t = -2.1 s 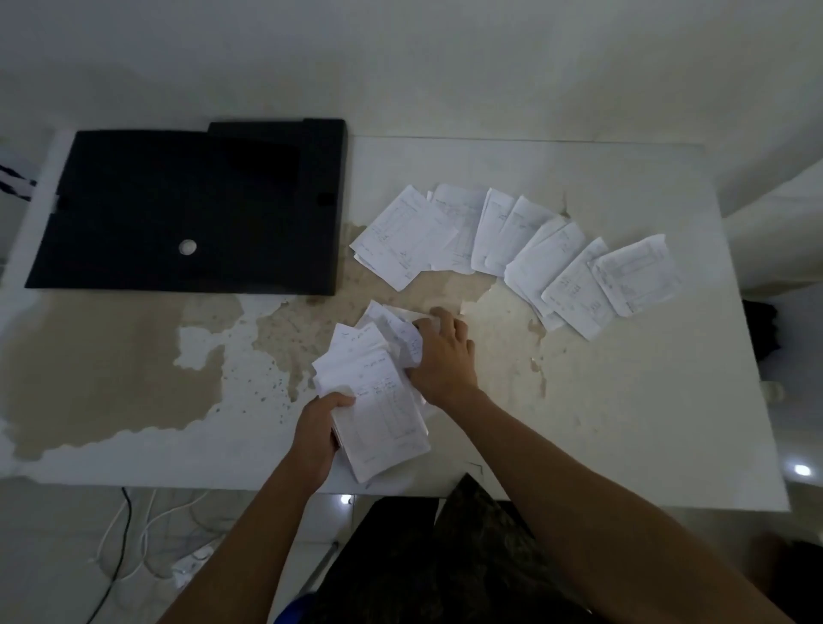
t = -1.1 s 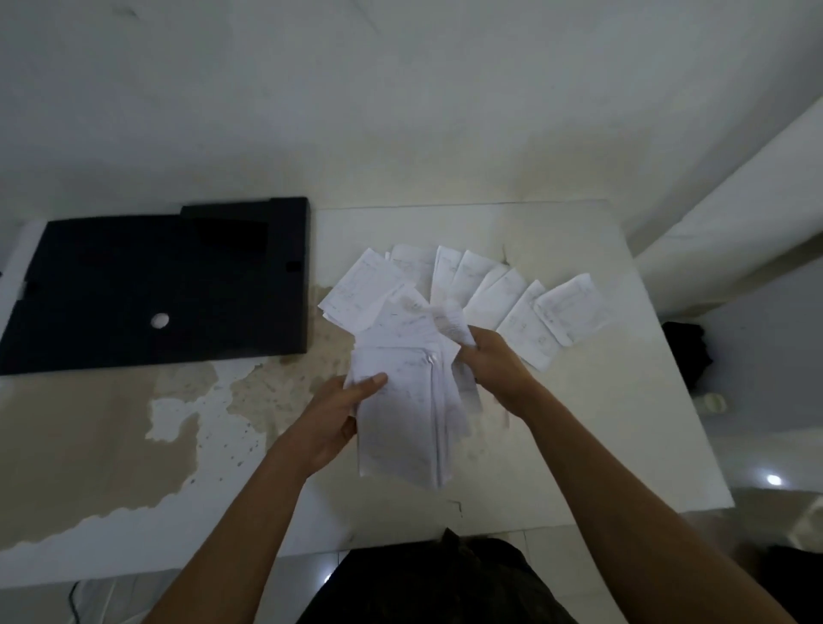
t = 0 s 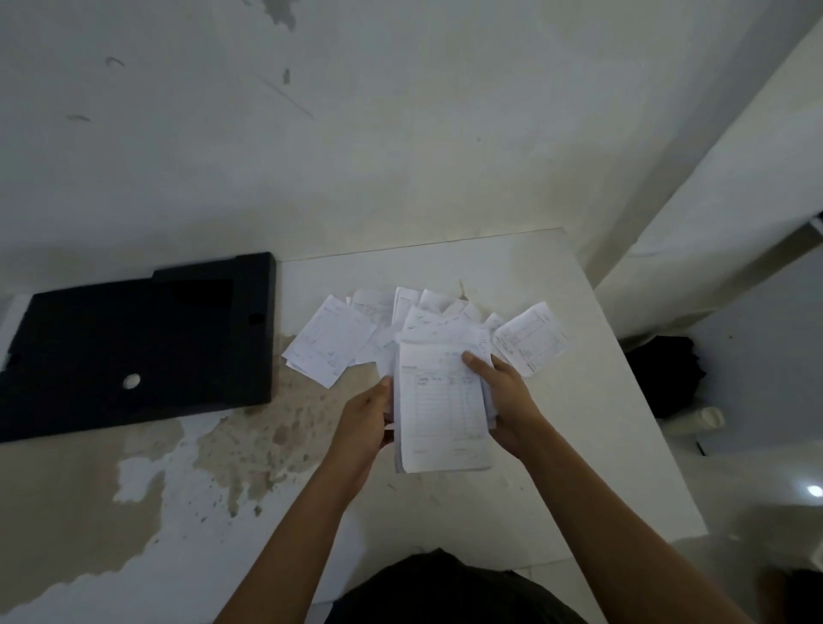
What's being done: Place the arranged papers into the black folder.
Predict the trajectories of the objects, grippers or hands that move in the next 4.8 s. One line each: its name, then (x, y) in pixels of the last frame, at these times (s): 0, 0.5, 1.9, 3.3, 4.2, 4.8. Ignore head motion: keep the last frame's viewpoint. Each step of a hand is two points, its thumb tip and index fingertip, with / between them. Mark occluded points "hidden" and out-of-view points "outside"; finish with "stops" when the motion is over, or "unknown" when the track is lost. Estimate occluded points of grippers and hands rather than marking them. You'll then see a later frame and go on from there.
stack of white paper receipts: (440, 399) (466, 420) (459, 365) (468, 371) (436, 418) (444, 440)
left hand: (388, 374)/(416, 387) (403, 365)/(418, 361) (414, 341)/(410, 373) (421, 348)/(430, 347) (423, 428)/(423, 415) (427, 422)/(411, 422)
right hand: (461, 360)/(455, 353) (471, 384)/(460, 377) (479, 339)/(471, 327) (481, 354)/(476, 338) (451, 420)/(446, 412) (457, 442)/(455, 415)

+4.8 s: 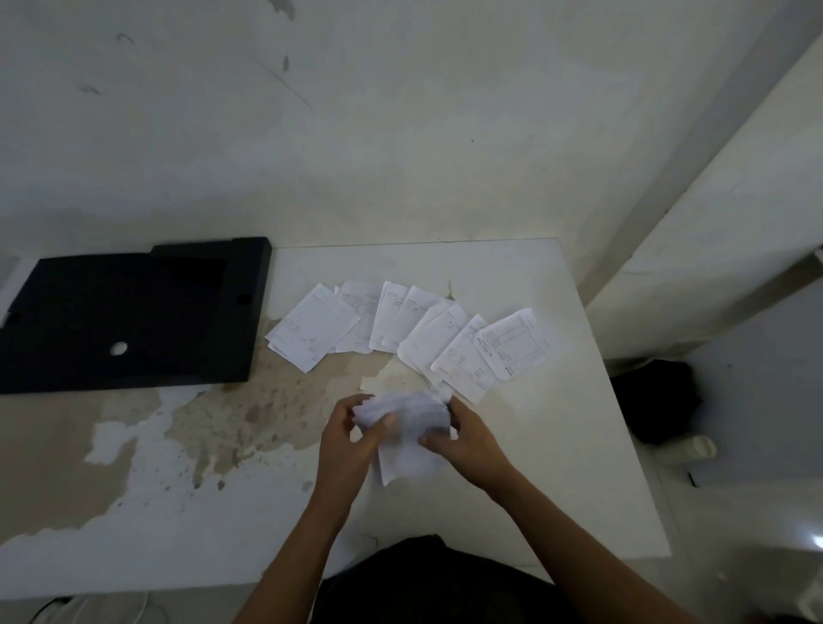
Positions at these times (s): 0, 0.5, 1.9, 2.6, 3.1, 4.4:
stack of white paper receipts: (405, 430) (405, 428) (418, 422) (422, 435) (424, 436) (495, 338)
fanned white paper receipts: (472, 350) (472, 350) (472, 350) (472, 350) (472, 350) (452, 351)
left hand: (390, 410)/(376, 409) (378, 396)/(375, 406) (397, 395)/(402, 401) (364, 401)/(385, 407) (372, 409)/(392, 422) (429, 344)/(411, 331)
right hand: (417, 433)/(421, 407) (411, 397)/(418, 407) (415, 415)/(418, 408) (419, 458)/(433, 423) (448, 440)/(448, 438) (510, 340)/(520, 337)

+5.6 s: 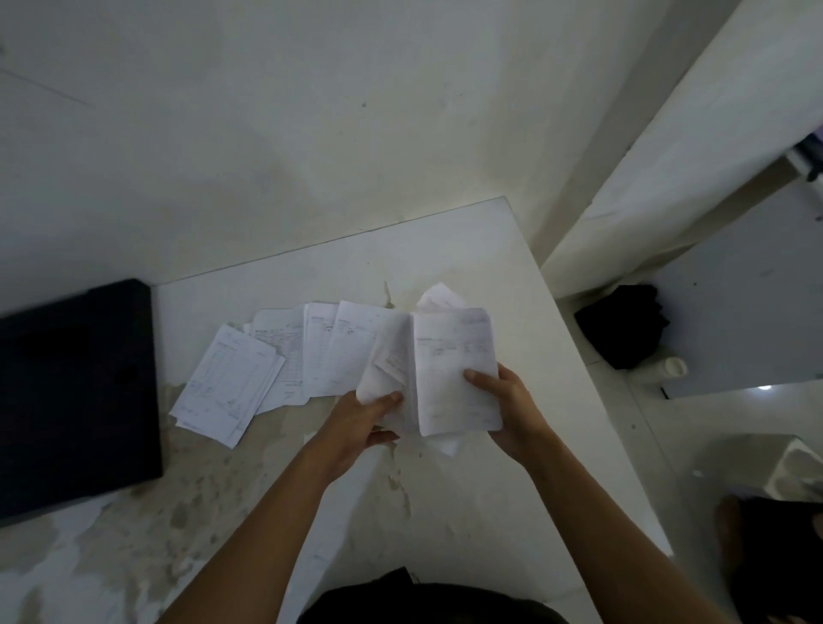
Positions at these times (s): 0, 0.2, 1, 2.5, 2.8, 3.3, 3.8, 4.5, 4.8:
stack of white paper receipts: (450, 372) (429, 378) (388, 385) (406, 435) (390, 433) (401, 441) (398, 452) (396, 477) (388, 467)
left hand: (403, 394)/(399, 388) (407, 413)/(410, 399) (363, 369)/(358, 359) (391, 458)/(379, 429) (387, 457)/(379, 480) unknown
right hand: (462, 377)/(454, 364) (443, 380)/(448, 366) (407, 382)/(418, 361) (425, 419)/(423, 392) (419, 449)/(428, 403) (427, 441)/(418, 425) (423, 444)/(427, 408) (397, 461)/(402, 441) (411, 452)/(395, 435)

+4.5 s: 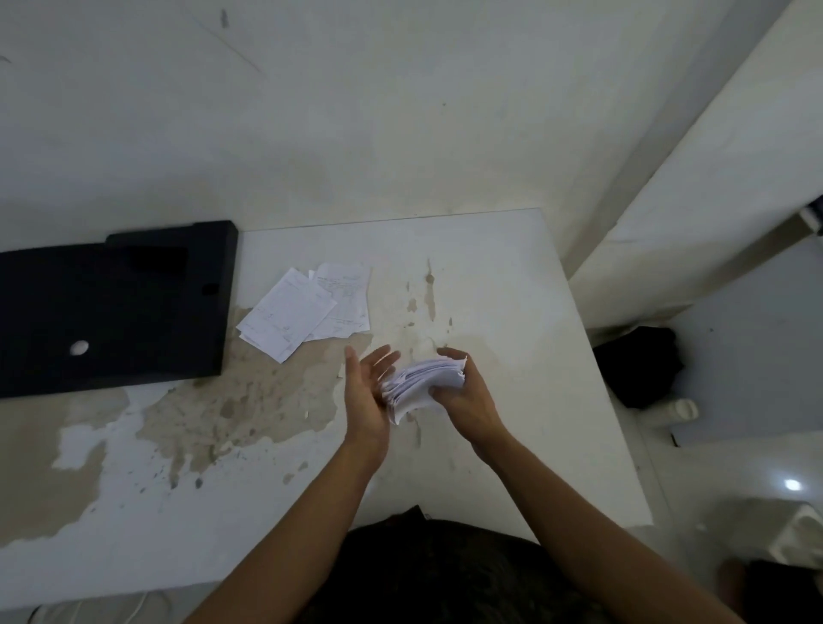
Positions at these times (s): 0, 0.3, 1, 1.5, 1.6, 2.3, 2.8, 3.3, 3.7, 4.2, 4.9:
stack of white paper receipts: (422, 386) (417, 377) (418, 385) (419, 379) (419, 387) (417, 383) (439, 358) (439, 363) (423, 368) (423, 374) (420, 362)
left hand: (353, 347)/(392, 351) (361, 353)/(396, 351) (383, 352)/(408, 361) (361, 342)/(402, 350) (361, 339)/(397, 351) (358, 351)/(392, 357) (389, 356)/(390, 379) (383, 348)/(403, 358) (401, 351)/(405, 347) (379, 340)/(383, 375) (357, 322)/(374, 330)
right hand: (426, 367)/(430, 366) (437, 371)/(427, 353) (429, 346)/(428, 365) (424, 394)/(432, 361) (425, 410)/(431, 380) (428, 376)/(426, 373) (453, 350)/(451, 344) (445, 362)/(448, 346) (431, 377)/(429, 346) (430, 366)/(425, 360) (430, 352)/(424, 345)

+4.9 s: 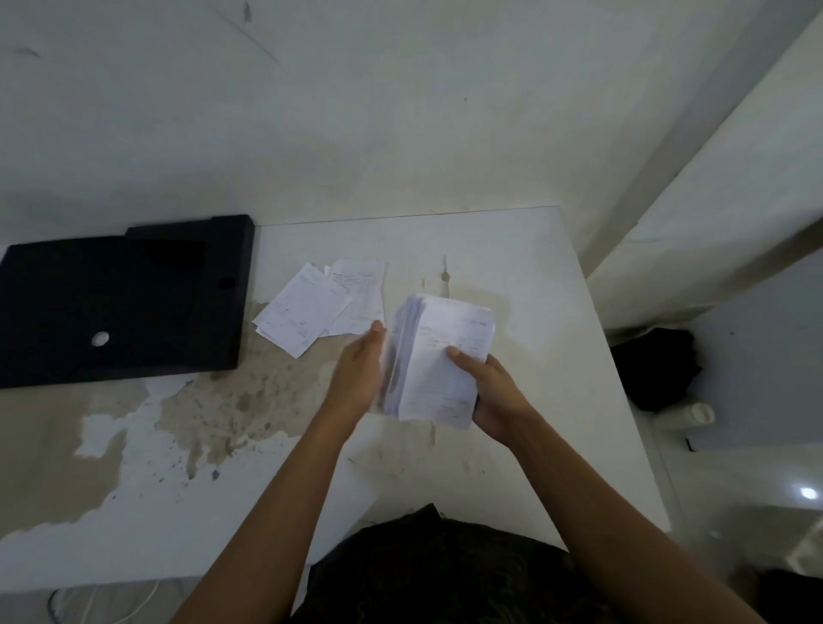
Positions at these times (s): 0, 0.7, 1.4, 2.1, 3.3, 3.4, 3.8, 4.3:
stack of white paper receipts: (438, 360) (414, 378) (409, 372) (362, 315) (314, 324) (318, 328) (323, 338) (325, 342)
overlapping white paper receipts: (319, 306) (319, 306) (319, 306) (300, 291) hidden hidden hidden hidden
left hand: (376, 319)/(392, 328) (414, 360)/(401, 356) (417, 375)/(391, 353) (291, 316)/(286, 296) (284, 323)/(286, 335) (288, 330)/(289, 335) (293, 337)/(308, 330) (299, 343)/(311, 332)
right hand: (449, 351)/(442, 343) (426, 376)/(426, 364) (425, 344)/(425, 355) (365, 294)/(377, 295) (322, 307)/(337, 310) (331, 314)/(350, 314) (339, 328)/(357, 327) (338, 332)/(350, 331)

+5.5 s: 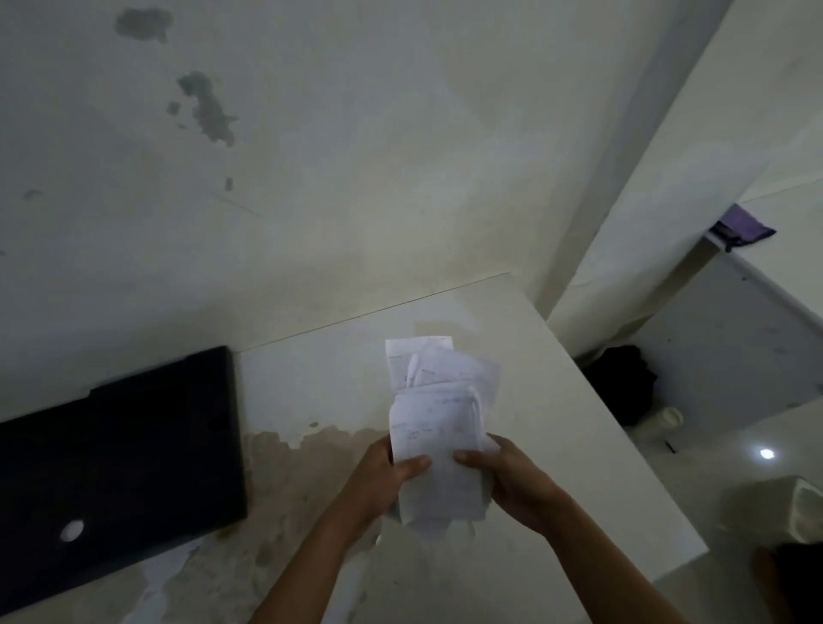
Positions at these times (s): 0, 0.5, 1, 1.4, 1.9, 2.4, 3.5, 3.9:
stack of white paper receipts: (438, 444) (476, 426) (477, 464) (504, 476) (513, 436) (489, 451) (484, 442) (472, 457)
left hand: (429, 455)/(426, 430) (470, 454)/(462, 448) (465, 470)/(461, 466) (466, 462)/(464, 469) (452, 440)/(462, 479) (439, 446)/(428, 448) (393, 427)/(407, 444) (460, 424)/(451, 432)
right hand: (455, 455)/(443, 437) (494, 449)/(489, 429) (493, 461)/(489, 463) (511, 458)/(502, 452) (517, 443)/(499, 426) (502, 469)/(489, 430) (494, 438)/(482, 423) (476, 439)/(467, 414)

